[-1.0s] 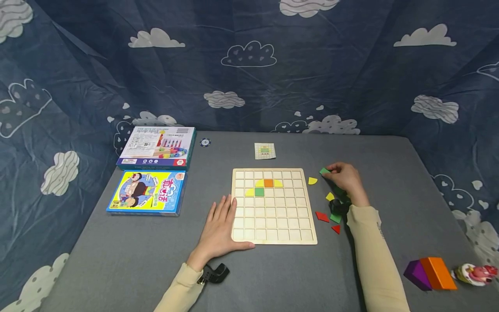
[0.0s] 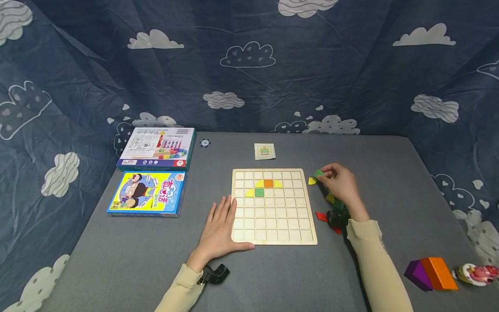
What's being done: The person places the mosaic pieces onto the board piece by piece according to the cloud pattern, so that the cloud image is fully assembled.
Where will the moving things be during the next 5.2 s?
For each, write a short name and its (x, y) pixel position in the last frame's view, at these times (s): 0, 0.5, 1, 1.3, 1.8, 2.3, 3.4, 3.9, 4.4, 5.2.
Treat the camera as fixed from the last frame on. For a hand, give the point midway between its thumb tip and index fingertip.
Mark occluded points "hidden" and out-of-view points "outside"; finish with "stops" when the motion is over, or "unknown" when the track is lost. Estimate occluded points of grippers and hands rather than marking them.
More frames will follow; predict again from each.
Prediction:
green square tile: (318, 174) (292, 184) (274, 191) (270, 192) stops
right hand: (326, 174) (300, 184) (283, 190) (279, 191) (277, 189) (277, 189) (278, 191) (293, 189) (326, 185) (348, 190)

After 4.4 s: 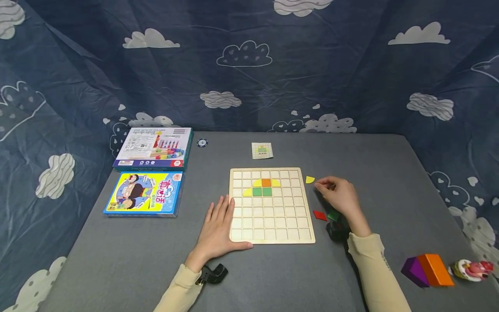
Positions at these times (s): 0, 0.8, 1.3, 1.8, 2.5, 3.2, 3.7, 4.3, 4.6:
green square tile: (337, 188) (337, 189) (335, 187) (330, 184) (293, 186) (277, 191) stops
right hand: (323, 184) (345, 188) (342, 187) (336, 184) (300, 187) (286, 190) stops

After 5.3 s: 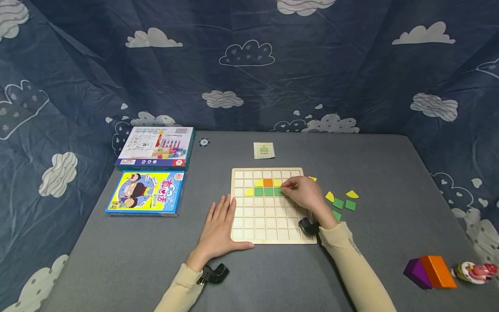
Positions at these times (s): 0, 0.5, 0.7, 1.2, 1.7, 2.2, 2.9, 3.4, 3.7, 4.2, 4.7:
yellow quarter-circle tile: (330, 197) (330, 197) (330, 197) (330, 197) (329, 194) (329, 194) (323, 192) (301, 188) (291, 190) stops
right hand: (288, 188) (312, 181) (323, 181) (336, 189) (336, 194) (335, 194) (329, 191) (307, 190) (298, 189) stops

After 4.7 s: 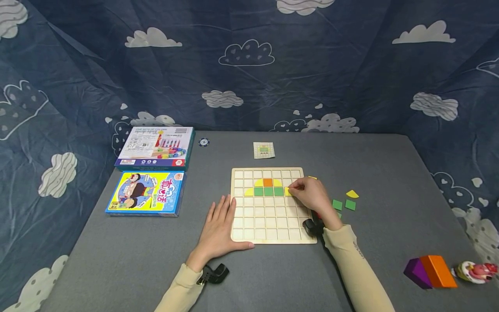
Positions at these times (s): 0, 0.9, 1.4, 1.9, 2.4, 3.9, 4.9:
yellow quarter-circle tile: (352, 194) (352, 194) (352, 194) (351, 193) (351, 193) (343, 190) (283, 195)
right hand: (295, 189) (299, 193) (312, 192) (344, 187) (358, 192) (350, 189) (291, 197)

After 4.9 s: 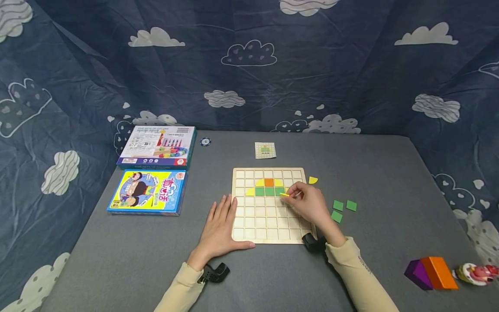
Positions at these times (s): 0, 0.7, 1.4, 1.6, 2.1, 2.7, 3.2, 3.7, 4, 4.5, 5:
yellow quarter-circle tile: (285, 195) (257, 200) (250, 200) stops
right hand: (292, 197) (266, 198) (258, 198) (259, 198) (259, 200) (261, 201) (280, 199) (319, 193) (342, 193) (358, 200) (359, 205)

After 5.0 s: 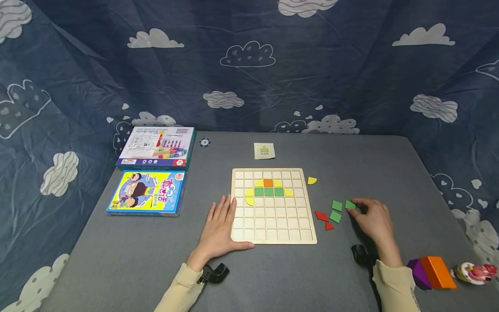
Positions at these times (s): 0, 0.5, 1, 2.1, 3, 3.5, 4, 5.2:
green square tile: (350, 205) (351, 207) (351, 207) (296, 197) (262, 202) stops
right hand: (358, 205) (358, 207) (358, 205) (304, 198) (271, 200) stops

